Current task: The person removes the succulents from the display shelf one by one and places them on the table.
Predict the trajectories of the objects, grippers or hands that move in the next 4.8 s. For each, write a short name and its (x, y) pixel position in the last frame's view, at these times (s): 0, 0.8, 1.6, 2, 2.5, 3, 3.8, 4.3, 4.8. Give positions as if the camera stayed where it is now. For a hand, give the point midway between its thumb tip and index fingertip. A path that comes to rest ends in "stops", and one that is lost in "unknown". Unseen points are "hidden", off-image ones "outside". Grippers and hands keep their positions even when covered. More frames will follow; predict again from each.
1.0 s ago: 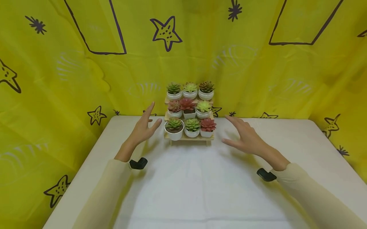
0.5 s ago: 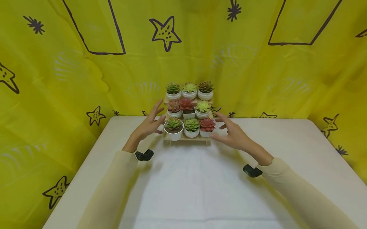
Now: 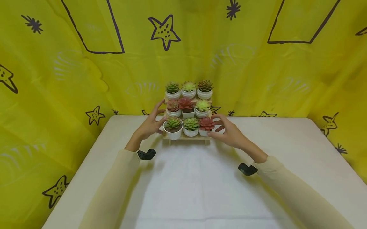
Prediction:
red succulent in square white pot: (206, 127) (207, 127) (209, 126) (218, 124) (228, 119) (229, 120) (226, 122) stops
right hand: (212, 126) (213, 128) (214, 127) (222, 125) (232, 120) (234, 120) (231, 122) stops

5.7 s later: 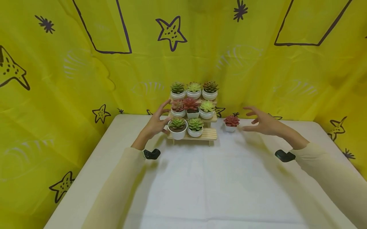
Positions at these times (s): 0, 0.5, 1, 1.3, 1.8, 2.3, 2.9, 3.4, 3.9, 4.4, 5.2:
right hand: (246, 118) (242, 116) (231, 120) (221, 122) (210, 127) (205, 129) (202, 129) (200, 129) (199, 129) (200, 129) (207, 130)

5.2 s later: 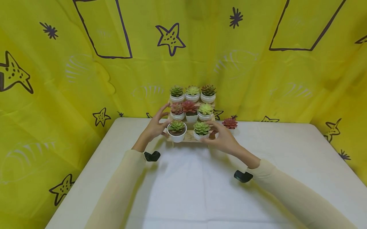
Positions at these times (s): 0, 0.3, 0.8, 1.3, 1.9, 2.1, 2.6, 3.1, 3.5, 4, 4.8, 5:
green succulent in small round white pot: (201, 130) (208, 131) (225, 126) (239, 123) (250, 122) (250, 123) (249, 126) stops
right hand: (206, 131) (213, 132) (230, 127) (243, 123) (253, 122) (254, 123) (253, 125) (252, 126) (253, 127) (253, 127) (256, 127) (258, 126)

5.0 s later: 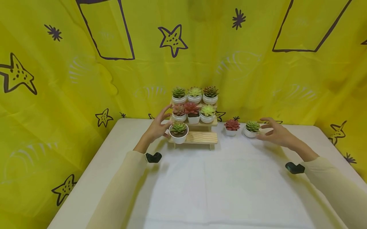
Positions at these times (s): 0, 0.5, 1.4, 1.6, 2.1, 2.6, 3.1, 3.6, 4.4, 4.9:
right hand: (261, 128) (264, 123) (247, 120) (241, 121) (222, 126) (204, 131) (193, 133) (187, 132) (183, 131) (183, 131)

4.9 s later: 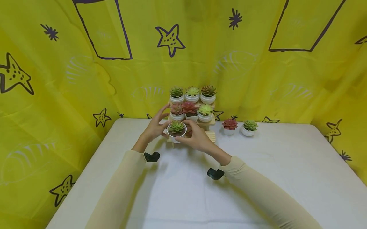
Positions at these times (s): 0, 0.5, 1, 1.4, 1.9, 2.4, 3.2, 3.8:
green succulent in wide white pot: (177, 131) (178, 132) (183, 134) (194, 136) (212, 135) (231, 128) (259, 119) (274, 117)
right hand: (181, 131) (182, 131) (188, 134) (198, 136) (216, 134) (236, 129) (265, 118) (279, 116)

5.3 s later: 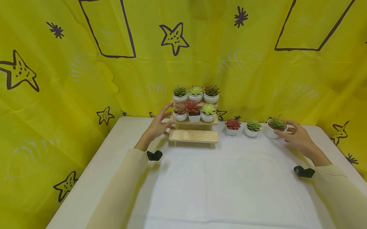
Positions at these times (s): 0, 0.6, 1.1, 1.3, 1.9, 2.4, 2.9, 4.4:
right hand: (283, 126) (284, 127) (285, 126) (284, 126) (285, 115) (276, 110) (259, 107) (215, 112)

